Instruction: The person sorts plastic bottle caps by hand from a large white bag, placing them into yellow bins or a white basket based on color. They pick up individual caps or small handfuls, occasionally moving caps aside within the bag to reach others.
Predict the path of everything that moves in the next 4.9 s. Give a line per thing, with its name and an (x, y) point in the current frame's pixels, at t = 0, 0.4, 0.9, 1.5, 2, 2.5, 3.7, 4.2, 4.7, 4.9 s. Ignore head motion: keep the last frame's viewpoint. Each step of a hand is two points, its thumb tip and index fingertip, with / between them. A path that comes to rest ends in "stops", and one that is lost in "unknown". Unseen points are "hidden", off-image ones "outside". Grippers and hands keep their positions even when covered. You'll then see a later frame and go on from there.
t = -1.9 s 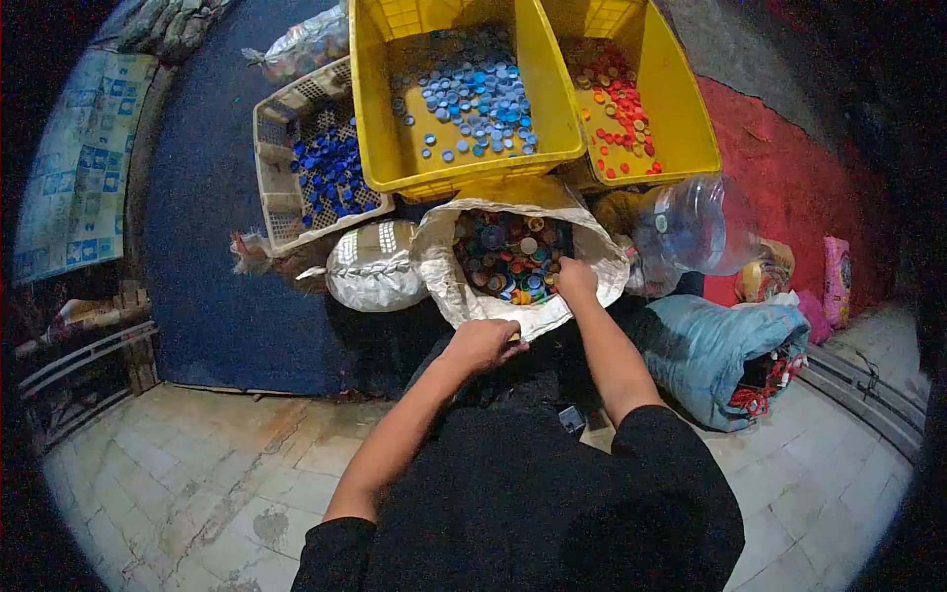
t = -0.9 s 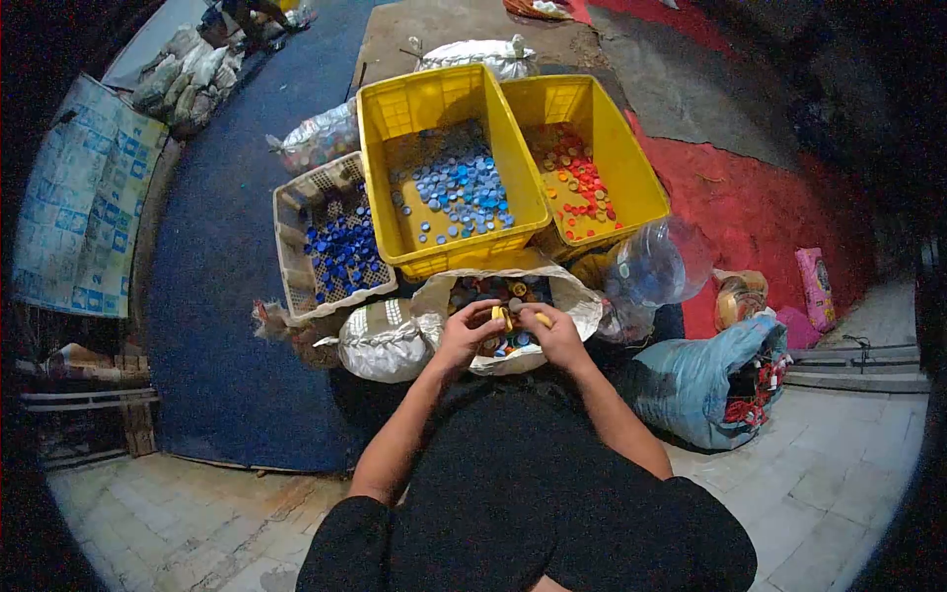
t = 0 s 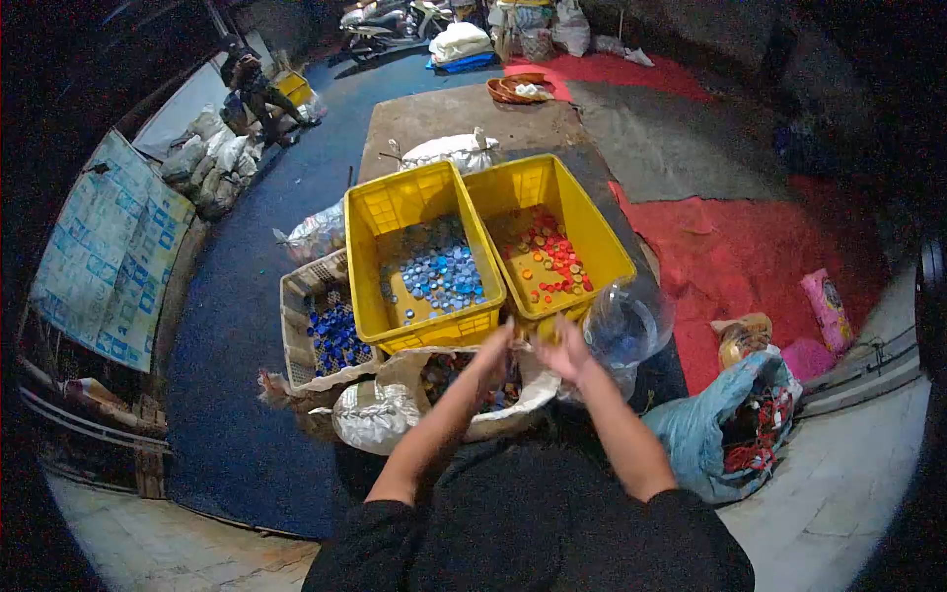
large white woven sack: (476, 391) (476, 391) (472, 387) (453, 377) (485, 404) (480, 405) (467, 390) stops
handful of light blue bottle caps: hidden hidden hidden hidden hidden hidden (429, 392) (450, 397) hidden hidden
left hand: (512, 316)/(525, 335) (494, 335)/(490, 330) (461, 445)/(476, 439) (443, 427)/(448, 412) (446, 412)/(445, 408) (438, 393)/(437, 391) (425, 389)/(417, 394) (447, 378)/(453, 390) (366, 312)/(384, 307) (442, 399)/(439, 387)
right hand: (560, 316)/(542, 318) (546, 339)/(545, 344) (475, 397)/(483, 386) (453, 380)/(461, 361) (453, 408)/(461, 403) (465, 382)/(470, 373) (482, 377)/(481, 390) (477, 383)/(476, 385) (464, 313)/(470, 312) (476, 414)/(481, 409)

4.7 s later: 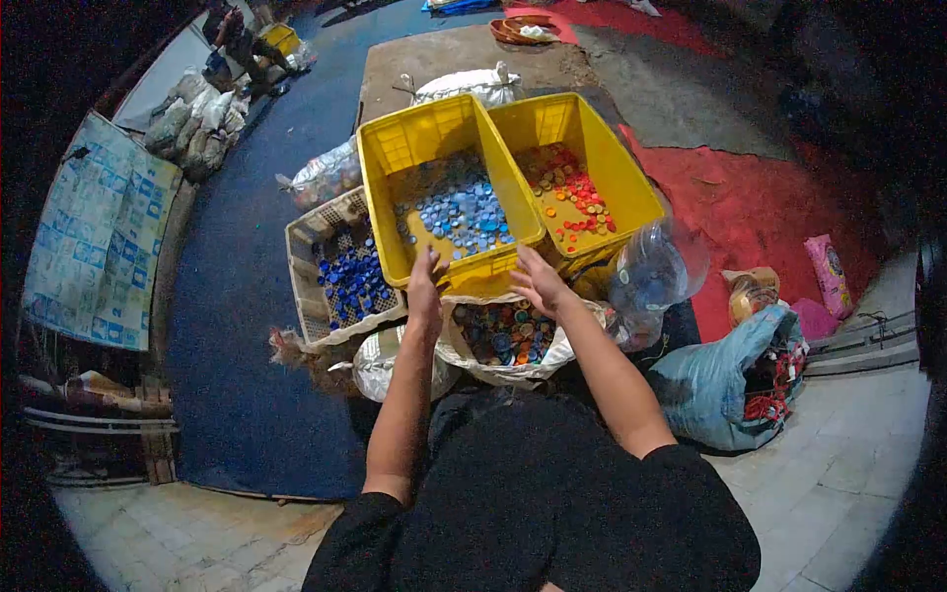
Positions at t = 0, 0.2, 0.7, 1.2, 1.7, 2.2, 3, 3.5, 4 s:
handful of orange bottle caps: hidden hidden hidden hidden hidden hidden (544, 336) (596, 333) (574, 325)
left hand: (414, 250)/(428, 244) (489, 343)/(482, 331) (457, 390)/(463, 392) (452, 383)/(460, 378) (469, 383)/(476, 374) (494, 390)/(488, 381) (533, 348)/(525, 347) (538, 336)/(531, 342) (516, 333)/(523, 343)
right hand: (522, 248)/(520, 248) (517, 358)/(518, 352) (526, 374)/(531, 373) (518, 354)/(528, 342) (529, 348)/(532, 344) (520, 355)/(524, 348) (542, 336)/(543, 334) (601, 324)/(591, 327) (578, 315)/(566, 316)

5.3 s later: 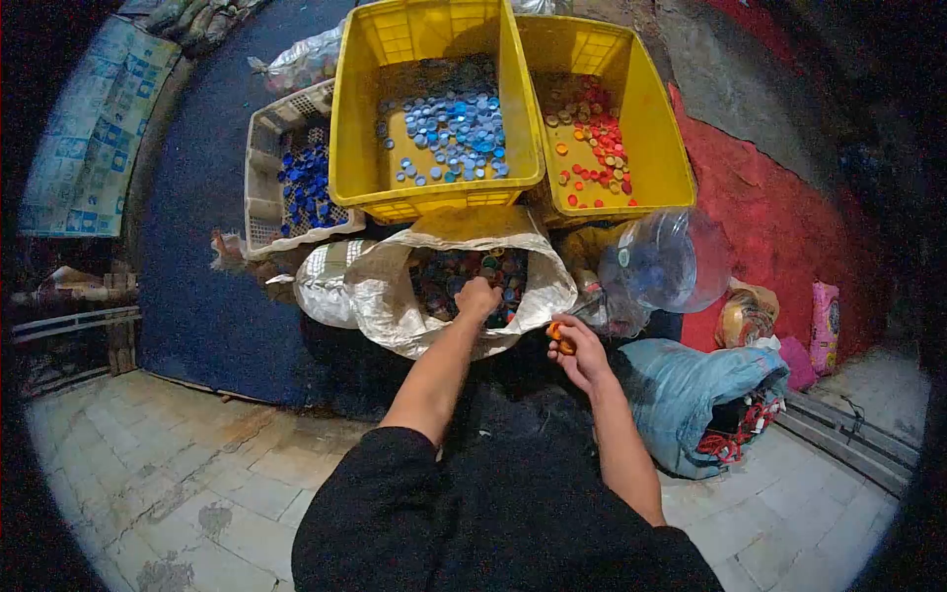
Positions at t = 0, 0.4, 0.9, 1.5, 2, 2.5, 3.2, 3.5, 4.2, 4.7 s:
large white woven sack: (463, 290) (463, 290) (463, 290) (463, 290) (475, 298) (479, 299) (485, 299) (477, 296) stops
handful of light blue bottle caps: hidden hidden hidden hidden hidden hidden hidden hidden (413, 350) (428, 338)
left hand: (502, 288)/(490, 288) (497, 287)/(487, 292) (505, 305)/(514, 310) (503, 329)/(483, 308) (485, 384)/(488, 380) (500, 393)/(500, 388) (498, 312)/(488, 302) (496, 298)/(484, 297) (425, 351)/(410, 338) (458, 321)/(456, 315)
right hand: (564, 328)/(554, 319) (566, 337)/(554, 333) (563, 320)/(552, 318) (546, 307)/(543, 291) (502, 349)/(498, 345) (511, 319)/(508, 306) (539, 334)/(545, 336) (556, 351)/(556, 347) (485, 318)/(494, 313) (495, 312)/(499, 306)

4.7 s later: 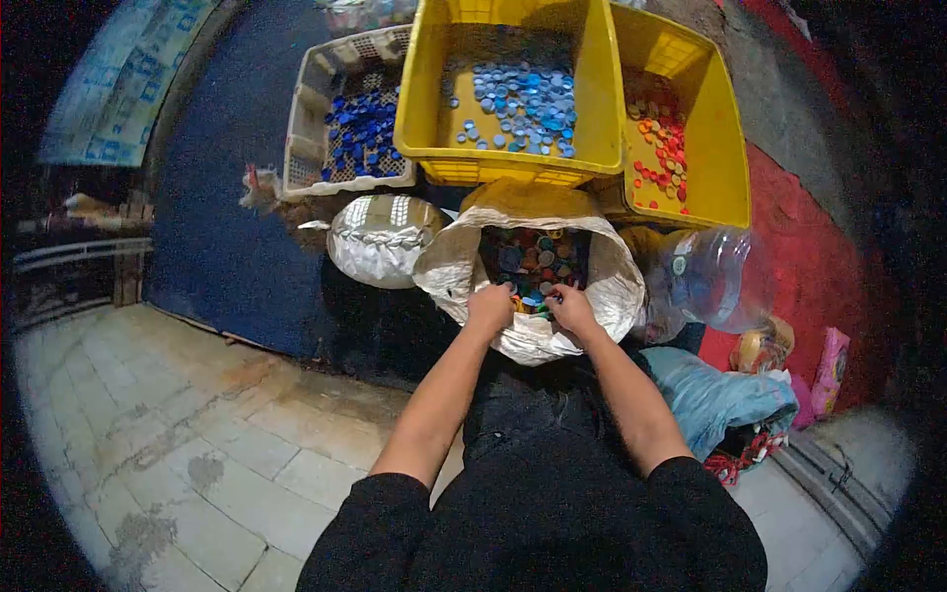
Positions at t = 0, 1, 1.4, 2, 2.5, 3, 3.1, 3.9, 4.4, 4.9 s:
handful of light blue bottle caps: (487, 315) (516, 295) (534, 312) hidden hidden hidden hidden hidden hidden hidden
handful of light blue bottle caps: (553, 299) (593, 322) (570, 316) hidden hidden hidden hidden hidden hidden hidden
left hand: (509, 299)/(506, 292) (527, 280)/(535, 290) (534, 289)/(541, 306) (547, 290)/(540, 276) (527, 346)/(515, 335) (522, 334)/(508, 319) (523, 334)/(509, 317) (512, 226)/(511, 217) (524, 225)/(519, 213) (523, 226)/(520, 214)
right hand: (549, 296)/(552, 291) (600, 315)/(591, 304) (574, 293)/(567, 298) (545, 313)/(548, 291) (545, 333)/(555, 331) (564, 263)/(566, 251) (570, 257)/(573, 251) (571, 308)/(575, 304) (578, 305)/(578, 304) (579, 293)/(572, 296)

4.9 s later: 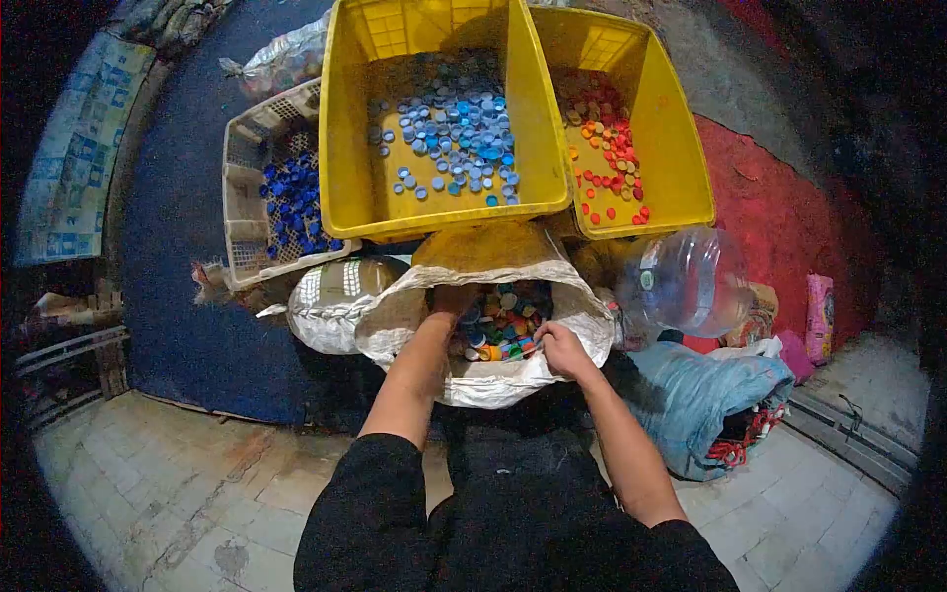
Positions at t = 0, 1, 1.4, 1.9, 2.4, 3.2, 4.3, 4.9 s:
handful of light blue bottle caps: (557, 351) (563, 348) (579, 383) (596, 391) (599, 380) (573, 370) hidden hidden
left hand: (477, 276)/(472, 262) (498, 329)/(494, 315) (501, 380)/(509, 355) (519, 373)/(524, 348) (535, 313)/(522, 307) (514, 361)/(514, 348) (504, 402)/(486, 399) (468, 363)/(462, 355)
right hand: (547, 338)/(540, 341) (574, 334)/(561, 345) (591, 365)/(577, 358) (613, 370)/(594, 371) (595, 379)/(595, 368) (581, 344)/(566, 350) (518, 382)/(529, 371) (484, 349)/(481, 337)

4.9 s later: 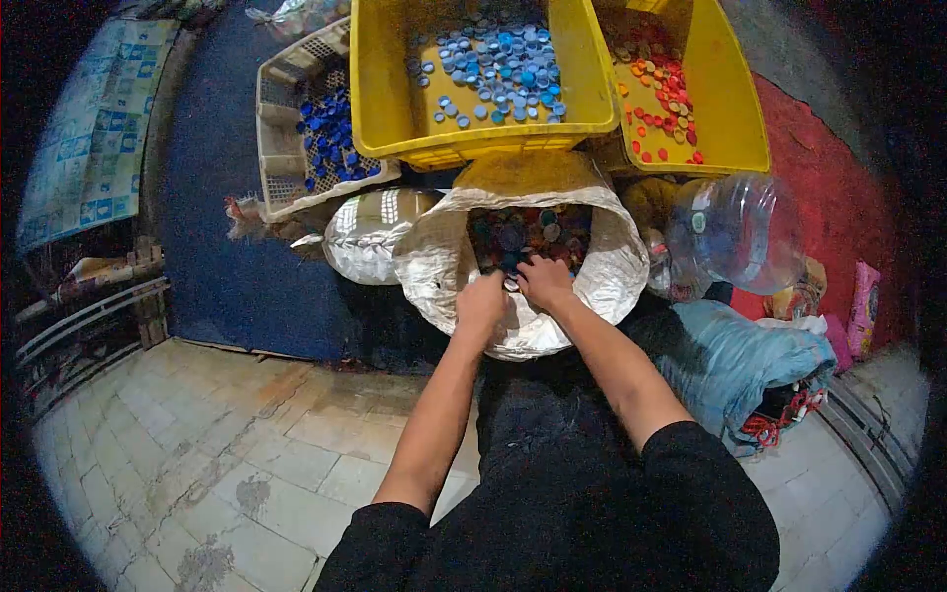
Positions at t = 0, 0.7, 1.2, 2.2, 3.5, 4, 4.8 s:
large white woven sack: (524, 266) (524, 266) (524, 266) (532, 262) (541, 277) stops
handful of blue bottle caps: hidden (496, 271) hidden hidden (531, 303) (522, 317) hidden
blue bottle caps: hidden hidden hidden hidden (558, 303) (584, 303) hidden
left hand: (504, 292)/(498, 284) (500, 273)/(492, 264) (490, 281)/(495, 281) (513, 271)/(509, 274) (548, 298)/(545, 301) (524, 293)/(529, 300) (522, 260)/(520, 247)
right hand: (523, 280)/(521, 267) (531, 267)/(533, 261) (522, 291)/(529, 282) (551, 324)/(557, 319) (569, 293)/(567, 292) (585, 292)/(575, 295) (555, 283)/(552, 269)

